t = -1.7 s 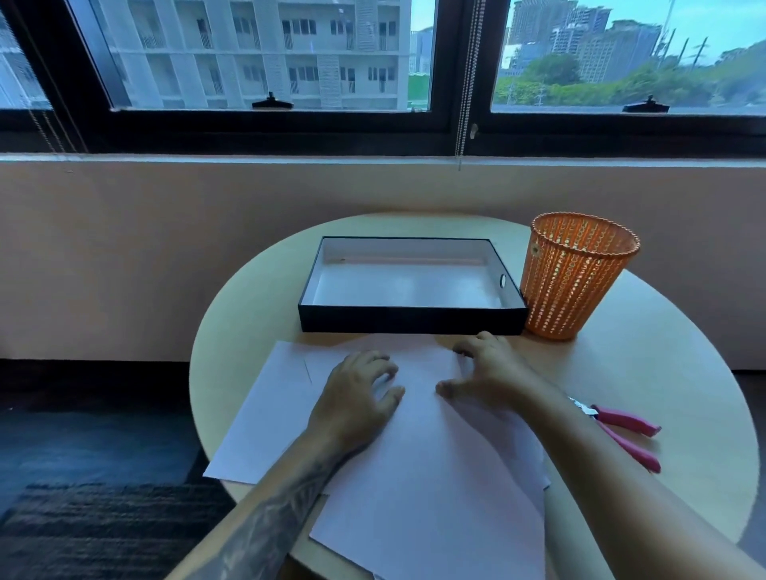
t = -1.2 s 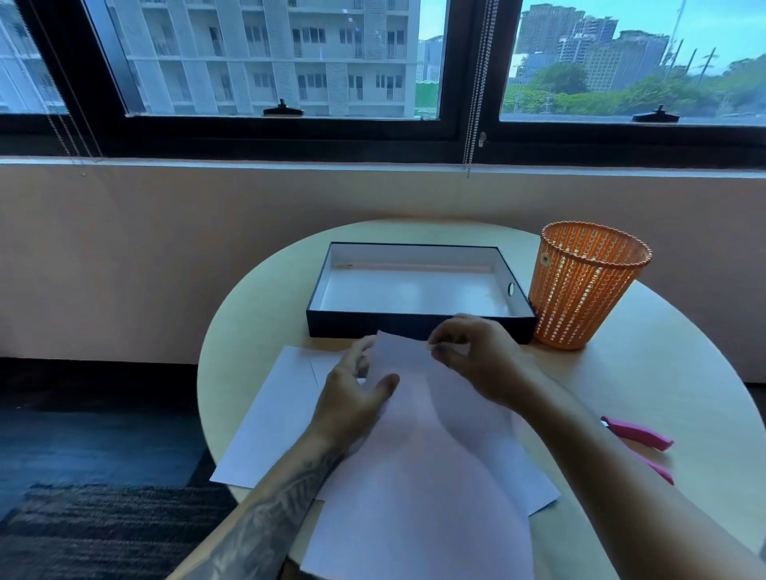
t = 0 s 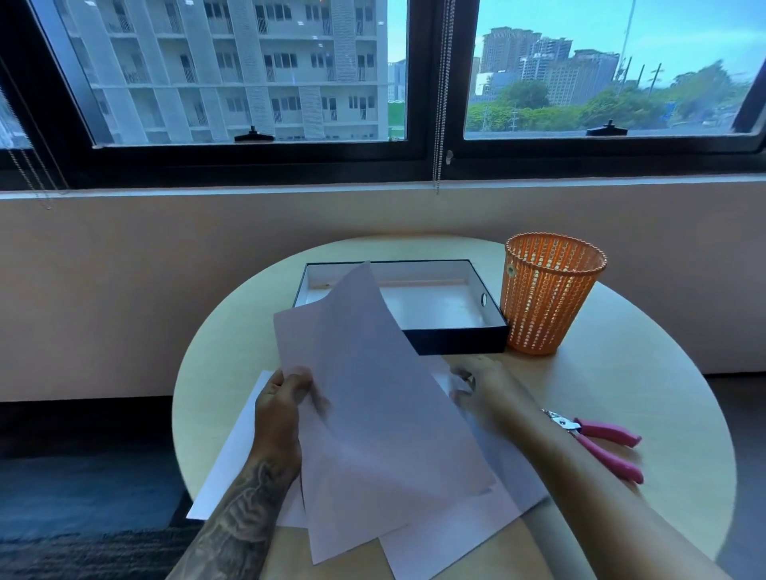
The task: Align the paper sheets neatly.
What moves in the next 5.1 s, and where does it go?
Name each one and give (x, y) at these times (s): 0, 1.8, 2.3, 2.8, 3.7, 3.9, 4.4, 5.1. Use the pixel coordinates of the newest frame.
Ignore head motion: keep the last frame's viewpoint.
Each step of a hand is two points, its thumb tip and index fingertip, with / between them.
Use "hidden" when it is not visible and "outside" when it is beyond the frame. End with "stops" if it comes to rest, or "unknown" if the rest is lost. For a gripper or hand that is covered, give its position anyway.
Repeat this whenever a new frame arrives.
white paper sheets: (371, 413) hidden hidden (392, 344) (411, 325) (414, 312) (373, 315) (314, 305)
white paper sheet: (461, 496) (478, 241) (458, 95) (404, 324) hidden hidden hidden hidden
white paper sheet: (245, 460) (245, 460) (245, 460) (245, 460) (245, 460) (245, 460) (245, 460) (379, 469)
right hand: (452, 395)/(451, 377) (591, 172)/(615, 174) (610, 34)/(641, 22) (468, 262)/(487, 230) (480, 319)/(479, 306) (472, 318)/(472, 302) (459, 328)/(458, 311) (410, 406)/(419, 377)

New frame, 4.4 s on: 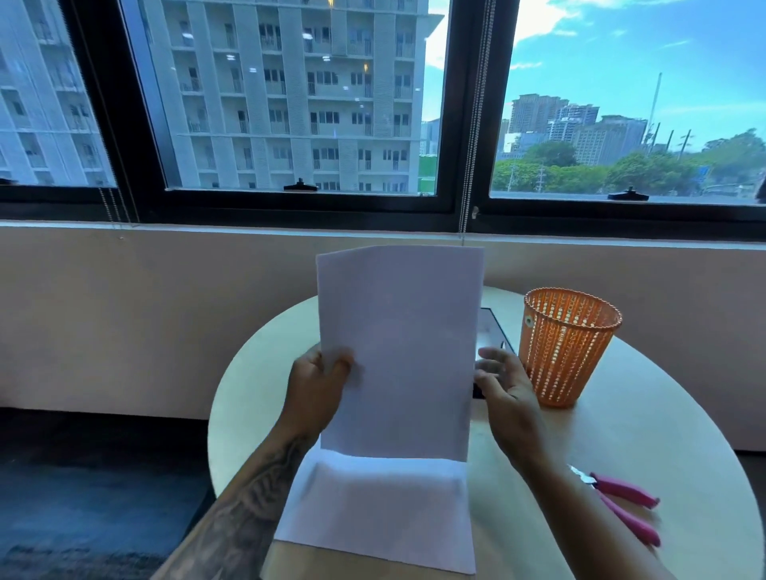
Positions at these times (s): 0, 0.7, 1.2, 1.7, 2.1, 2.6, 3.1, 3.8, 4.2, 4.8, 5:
white paper sheets: (399, 353) (345, 340) (304, 338) (274, 326) (332, 351) (420, 336) (401, 337) (423, 362) (430, 323) (422, 359) (420, 379)
white paper sheet: (377, 496) (394, 501) (454, 496) (426, 439) (429, 374) hidden hidden hidden hidden hidden hidden
left hand: (345, 356)/(353, 360) (297, 352)/(301, 358) (256, 361)/(267, 346) (243, 363)/(245, 367) (322, 366)/(329, 356) (368, 347)/(370, 342) (361, 364)/(362, 360) (336, 361)/(336, 345) (341, 344)/(346, 328) (337, 372)/(341, 365) (342, 408)/(346, 395)
right hand: (476, 372)/(476, 355) (426, 445)/(436, 417) (489, 459)/(482, 445) (496, 424)/(474, 393) (484, 374)/(483, 356) (477, 361)/(497, 337) (468, 401)/(491, 379) (514, 378)/(506, 373) (517, 350)/(511, 342) (504, 387)/(500, 374) (499, 424)/(494, 409)

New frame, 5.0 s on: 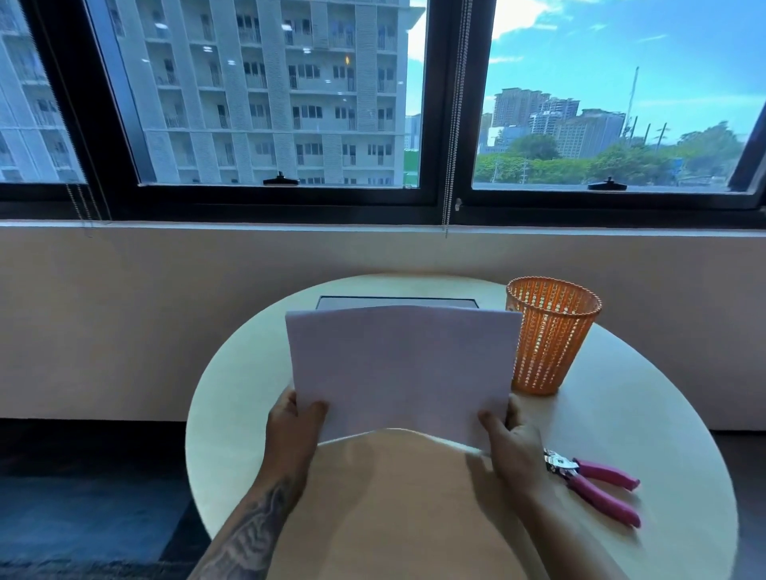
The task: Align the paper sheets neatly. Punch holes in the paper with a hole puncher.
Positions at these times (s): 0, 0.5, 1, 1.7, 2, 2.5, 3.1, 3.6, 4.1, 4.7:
white paper sheets: (403, 371) (402, 369) (407, 371) (400, 340) (378, 348) (358, 348) (350, 346) (340, 346) (340, 346) (396, 328)
pink-handled hole puncher: (586, 478) (586, 478) (586, 478) (586, 478) (586, 478) (571, 473) (480, 458) (444, 476) (428, 489) (497, 492)
left hand: (325, 403)/(329, 389) (321, 404)/(322, 397) (306, 358)/(309, 355) (403, 393)/(398, 386) (382, 404)/(386, 401) (371, 400)/(371, 394) (367, 398)/(368, 393) (362, 397)/(363, 397) (360, 398)/(364, 402) (375, 398)/(373, 411)
right hand: (484, 413)/(478, 398) (480, 427)/(471, 403) (469, 397)/(464, 395) (434, 397)/(433, 388) (446, 412)/(441, 417) (515, 445)/(507, 428) (477, 465)/(487, 431) (462, 446)/(448, 470) (443, 446)/(444, 480) (491, 369)/(498, 358)

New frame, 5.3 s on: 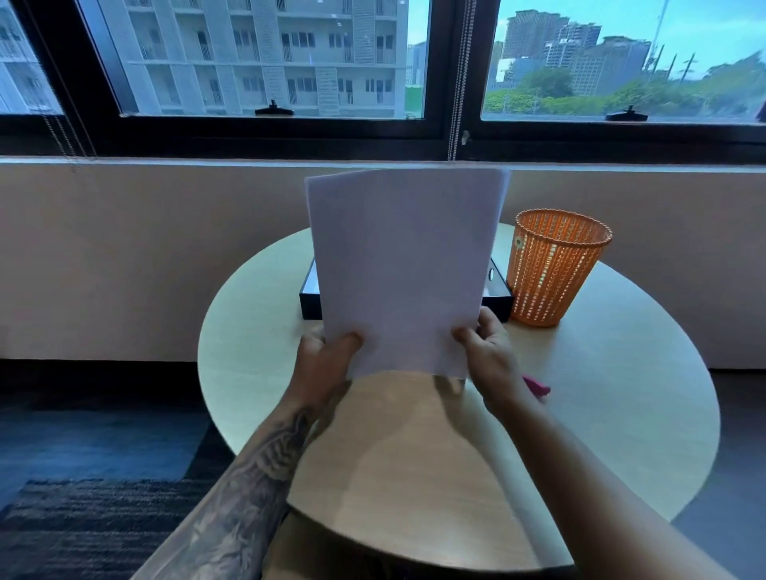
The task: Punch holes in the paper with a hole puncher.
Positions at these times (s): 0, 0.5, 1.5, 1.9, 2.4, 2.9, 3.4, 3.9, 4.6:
white paper sheets: (405, 269) (388, 281) (354, 271) (353, 268) (355, 273) (355, 272) (353, 268) (368, 274) (379, 273)
pink-handled hole puncher: (530, 386) (530, 386) (456, 381) (447, 391) (438, 398) (435, 397) (439, 402) (441, 403) (445, 403)
left hand: (359, 336)/(359, 346) (375, 337)/(375, 349) (377, 320)/(379, 330) (375, 323)/(375, 326) (373, 325)/(371, 329) (376, 326)/(378, 334) (377, 325)/(377, 330) (381, 329)/(384, 342) (383, 331)/(386, 347)
right hand: (457, 332)/(450, 313) (469, 324)/(467, 311) (459, 368)/(439, 406) (440, 379)/(449, 417) (423, 378)/(437, 415) (416, 372)/(435, 414) (413, 375)/(438, 420) (411, 378)/(442, 422) (416, 377)/(446, 424)

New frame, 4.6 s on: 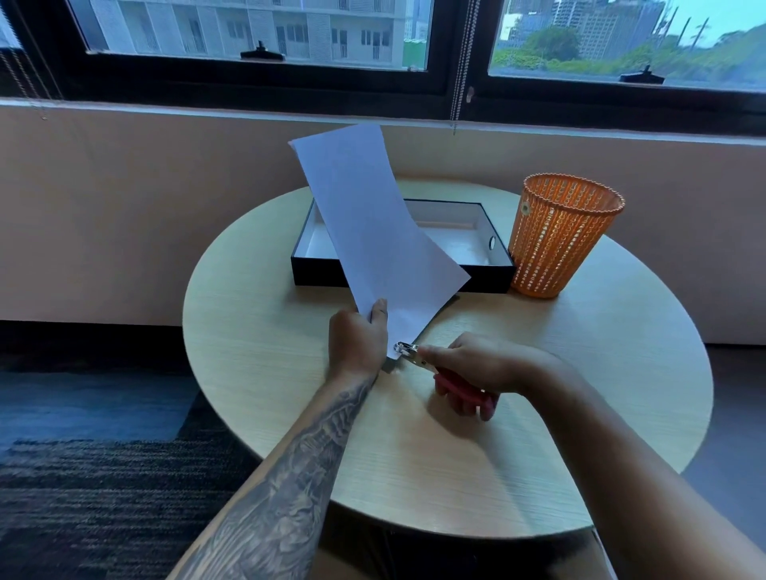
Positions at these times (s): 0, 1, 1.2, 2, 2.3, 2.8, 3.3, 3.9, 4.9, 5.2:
white paper sheets: (377, 237) (404, 225) (411, 214) (403, 203) (372, 207) (354, 227) (359, 252) (353, 251) (356, 267) (357, 267)
pink-handled hole puncher: (445, 374) (481, 374) (481, 374) (481, 374) (481, 374) (473, 356) (447, 365) (438, 367) stops
left hand: (380, 298)/(382, 315) (402, 303)/(403, 303) (400, 284)/(401, 292) (412, 310)/(412, 311) (387, 305)/(387, 311) (393, 296)/(388, 299) (404, 299)/(404, 311) (401, 306)/(402, 315) (390, 327)/(389, 340) (386, 330)/(388, 347)
right hand: (415, 346)/(443, 394) (468, 313)/(465, 320) (461, 313)/(462, 308) (431, 298)/(429, 302) (460, 349)/(477, 338) (474, 348)/(452, 366) (443, 338)/(425, 381) (432, 331)/(418, 380) (418, 330)/(425, 380) (417, 333)/(426, 382)

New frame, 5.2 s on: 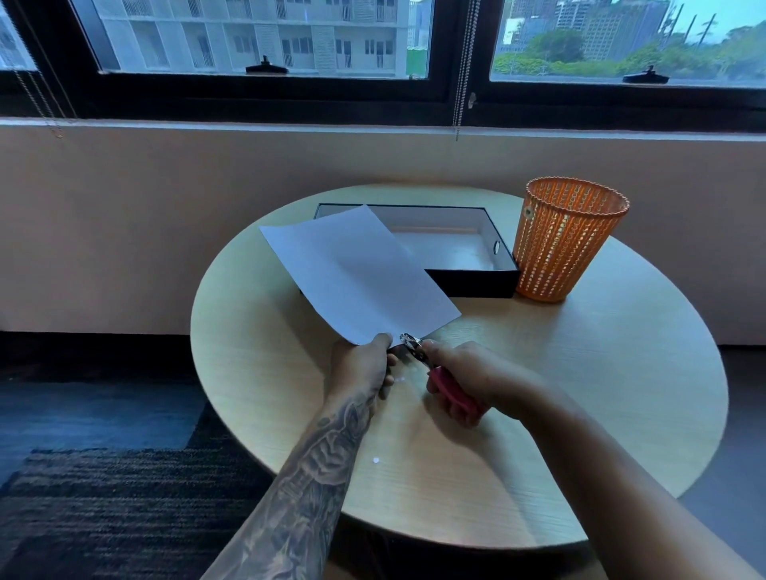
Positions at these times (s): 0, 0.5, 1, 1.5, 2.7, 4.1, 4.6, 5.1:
white paper sheets: (360, 275) (367, 273) (358, 269) (349, 258) (352, 224) (293, 222) stops
pink-handled hole puncher: (442, 377) (444, 381) (461, 385) (486, 386) (486, 386) (467, 369) (459, 367) (453, 366)
left hand: (390, 337)/(392, 354) (389, 343)/(395, 351) (385, 337)/(388, 344) (375, 331)/(376, 325) (433, 327)/(434, 356) (407, 296)/(398, 352) (403, 294)/(401, 344) (407, 293)/(407, 333)
right hand: (422, 340)/(431, 389) (421, 342)/(432, 391) (445, 359)/(450, 386) (469, 342)/(484, 340) (431, 322)/(424, 323) (458, 343)/(435, 381) (454, 340)/(430, 378) (442, 333)/(427, 378)

